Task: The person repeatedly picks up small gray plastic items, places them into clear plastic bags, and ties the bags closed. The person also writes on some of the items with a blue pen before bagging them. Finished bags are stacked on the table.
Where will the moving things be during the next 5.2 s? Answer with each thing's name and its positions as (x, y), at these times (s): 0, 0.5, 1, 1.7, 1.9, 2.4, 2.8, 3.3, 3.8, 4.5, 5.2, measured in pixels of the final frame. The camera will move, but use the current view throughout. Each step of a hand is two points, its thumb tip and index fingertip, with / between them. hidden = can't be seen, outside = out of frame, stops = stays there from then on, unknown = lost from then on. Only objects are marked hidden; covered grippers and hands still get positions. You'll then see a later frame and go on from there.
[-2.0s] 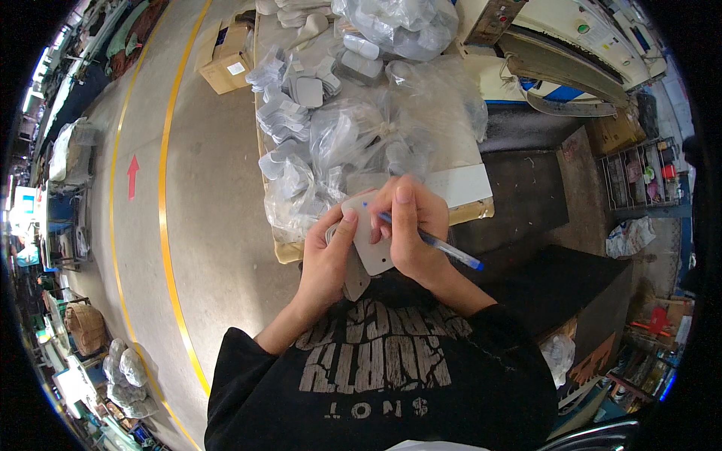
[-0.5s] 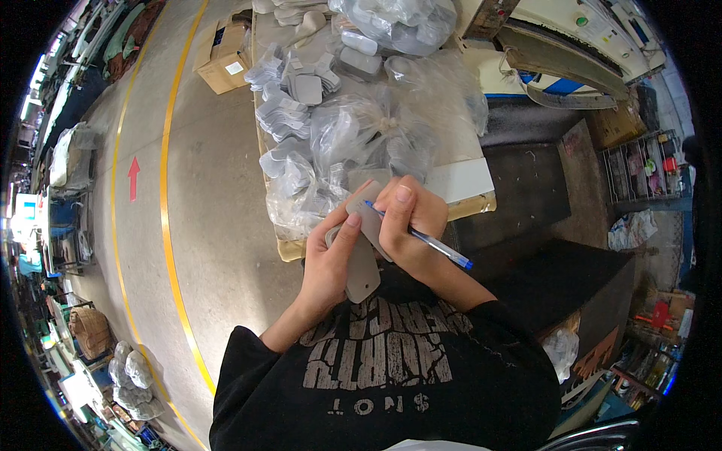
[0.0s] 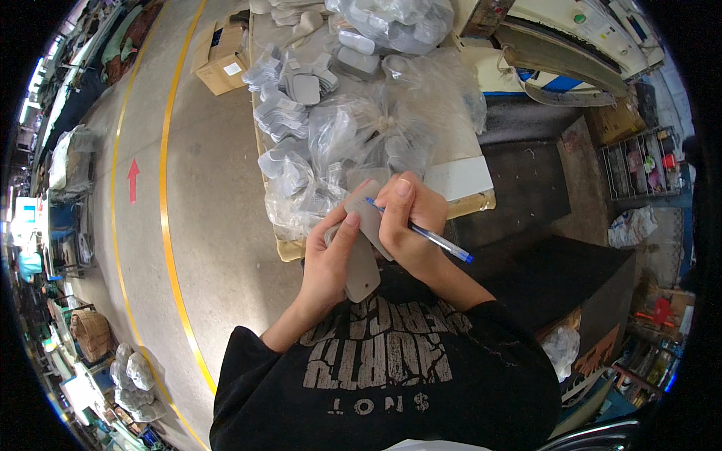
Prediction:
gray rounded card with handwriting: (370, 218) (369, 217) (368, 213) (367, 217) (367, 217) (368, 214) (368, 213) (364, 211) (364, 213) (364, 214) (356, 211)
plain gray rounded cards: (359, 268) (357, 266) (357, 266) (356, 271) (356, 270) (356, 266) (356, 265) (353, 263) (352, 266) (352, 265) (344, 261)
left hand: (355, 212)/(364, 185) (352, 211)/(362, 185) (353, 209)/(364, 185) (351, 213)/(363, 186) (350, 212)/(362, 186) (350, 209)/(362, 183) (349, 208)/(362, 184) (343, 204)/(358, 178) (342, 206)/(356, 181) (341, 206)/(357, 180) (331, 200)/(347, 178)
right hand: (396, 180)/(387, 201) (397, 173)/(388, 198) (384, 198)/(385, 216) (390, 195)/(385, 216) (390, 196)/(387, 219) (395, 190)/(389, 212) (402, 185)/(392, 206) (393, 196)/(387, 218) (393, 198)/(389, 219) (399, 193)/(392, 216) (392, 199)/(387, 219)

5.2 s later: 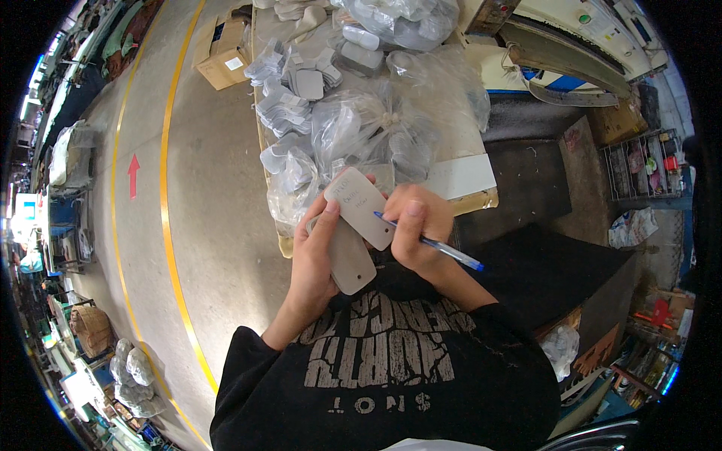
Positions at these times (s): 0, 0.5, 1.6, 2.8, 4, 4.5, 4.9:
blue ballpoint pen: (430, 241) (419, 244) (432, 242) (444, 245) (432, 230) (393, 208) (381, 212)
gray rounded card with handwriting: (361, 209) (359, 208) (359, 212) (371, 211) (379, 270) (379, 266) (384, 265)
plain gray rounded cards: (349, 259) (349, 260) (349, 263) (360, 267) (341, 278) (343, 268) (350, 266)
left hand: (335, 197)/(352, 174) (334, 200)/(349, 173) (334, 202)/(349, 175) (348, 208)/(368, 191) (368, 266)/(378, 261) (370, 262)/(373, 254) (371, 262)/(375, 261)
right hand: (399, 198)/(393, 217) (386, 202)/(383, 216) (395, 197)/(394, 220) (432, 201)/(405, 221) (390, 205)/(390, 231) (365, 187)/(357, 219) (346, 223)/(335, 239)

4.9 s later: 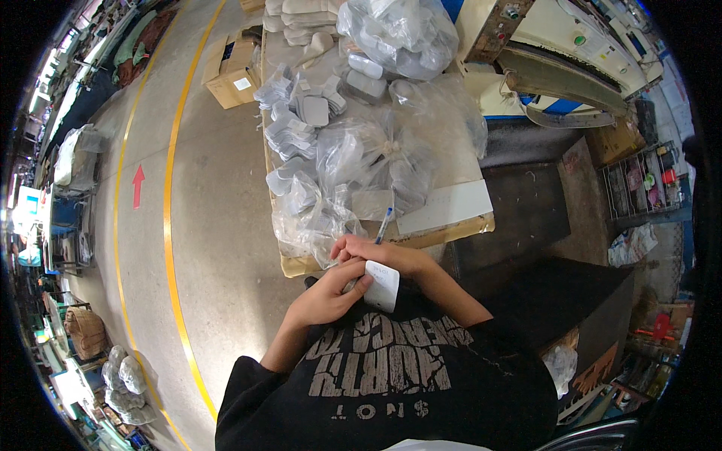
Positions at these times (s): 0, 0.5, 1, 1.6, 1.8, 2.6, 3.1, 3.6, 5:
blue ballpoint pen: (380, 235) (367, 245) (369, 258) (368, 275) (366, 279) (454, 189) (436, 197) stops
gray rounded card with handwriting: (381, 285) (364, 277) (360, 295) (359, 304) (358, 307) (330, 234) (345, 225) (319, 238) hidden
plain gray rounded cards: (350, 285) (335, 281) (328, 305) (323, 312) (322, 314) (311, 286) (320, 248) (282, 250) (295, 286)
left hand: (369, 281)/(374, 281) (353, 272)/(364, 267) (349, 286)/(358, 294) (341, 301)/(349, 311) (341, 303)/(350, 313) (316, 240)/(324, 250) (331, 230)/(328, 228) (300, 237)/(304, 233) (299, 242)/(302, 246)
right hand: (347, 245)/(336, 260) (339, 254)/(331, 259) (341, 260)/(335, 277) (338, 290)/(328, 292) (336, 297)/(331, 294) (453, 196)/(460, 189) (369, 230)/(367, 226) (335, 234)/(332, 232) (316, 249)/(310, 221)

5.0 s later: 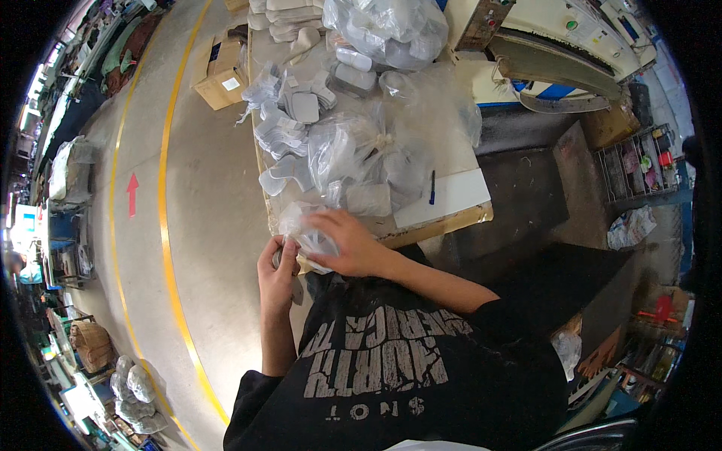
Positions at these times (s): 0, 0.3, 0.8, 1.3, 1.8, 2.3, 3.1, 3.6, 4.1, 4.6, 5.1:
plain gray rounded cards: (294, 288) (287, 266) hidden hidden hidden hidden hidden hidden hidden hidden hidden
small clear bag of gray pieces: (307, 231) (309, 237) (309, 238) (316, 245) (314, 258) (321, 262) (319, 263) (318, 263) (317, 262) (315, 261) (311, 267)
left hand: (295, 243)/(299, 246) (302, 247)/(301, 248) (336, 246)/(331, 241) (332, 254)/(324, 229) (316, 254)/(317, 257) (318, 249)/(315, 239) (308, 248)/(309, 236) (313, 256)/(313, 250) (315, 249)/(318, 253) (315, 246)/(307, 246) (303, 239)/(311, 245)
right hand: (313, 249)/(305, 221) (318, 233)/(312, 229) (318, 264)/(308, 250) (326, 231)/(321, 249) (331, 248)/(321, 240) (323, 250)/(321, 244) (326, 258)/(320, 250) (336, 247)/(329, 242) (338, 248)/(329, 244) (333, 251)/(324, 244) (321, 250)/(319, 239)

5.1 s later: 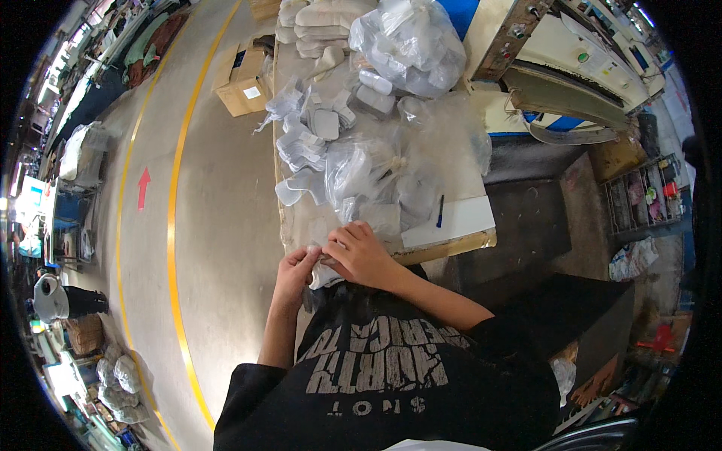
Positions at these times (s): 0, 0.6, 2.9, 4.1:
small clear bag of gray pieces: (325, 272) (324, 262) (337, 270) (338, 260)
left hand: (314, 250)/(321, 255) (282, 248)/(291, 251) (334, 246)/(334, 233) (335, 246)/(333, 239)
right hand: (330, 261)/(329, 250) (362, 250)/(364, 247) (331, 266)/(338, 262) (352, 250)/(334, 240)

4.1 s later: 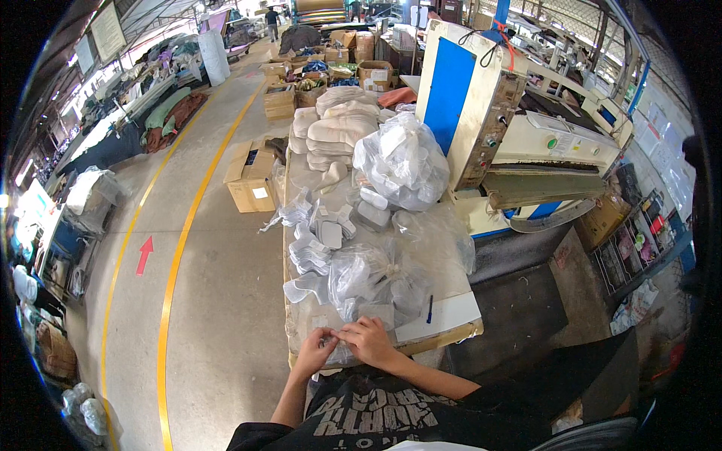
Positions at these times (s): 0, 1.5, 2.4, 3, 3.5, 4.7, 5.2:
small clear bag of gray pieces: (337, 351) (335, 352) (323, 353) (334, 369) (346, 401) (404, 440) (406, 409)
large knotted clear bag of gray pieces: (376, 282) (376, 282) (376, 282) (375, 285) (362, 338) (444, 405) (444, 388)
left hand: (336, 339)/(333, 333) (329, 330)/(326, 335) (301, 344)/(297, 344) (317, 367)/(316, 359) (342, 382)/(332, 343) (414, 415)/(416, 397) (433, 359)/(435, 342)
right hand: (350, 342)/(336, 333) (345, 355)/(348, 349) (367, 276)/(367, 260) (379, 260)/(382, 250) (334, 364)/(334, 357) (421, 421)/(427, 411) (424, 412)/(426, 406)

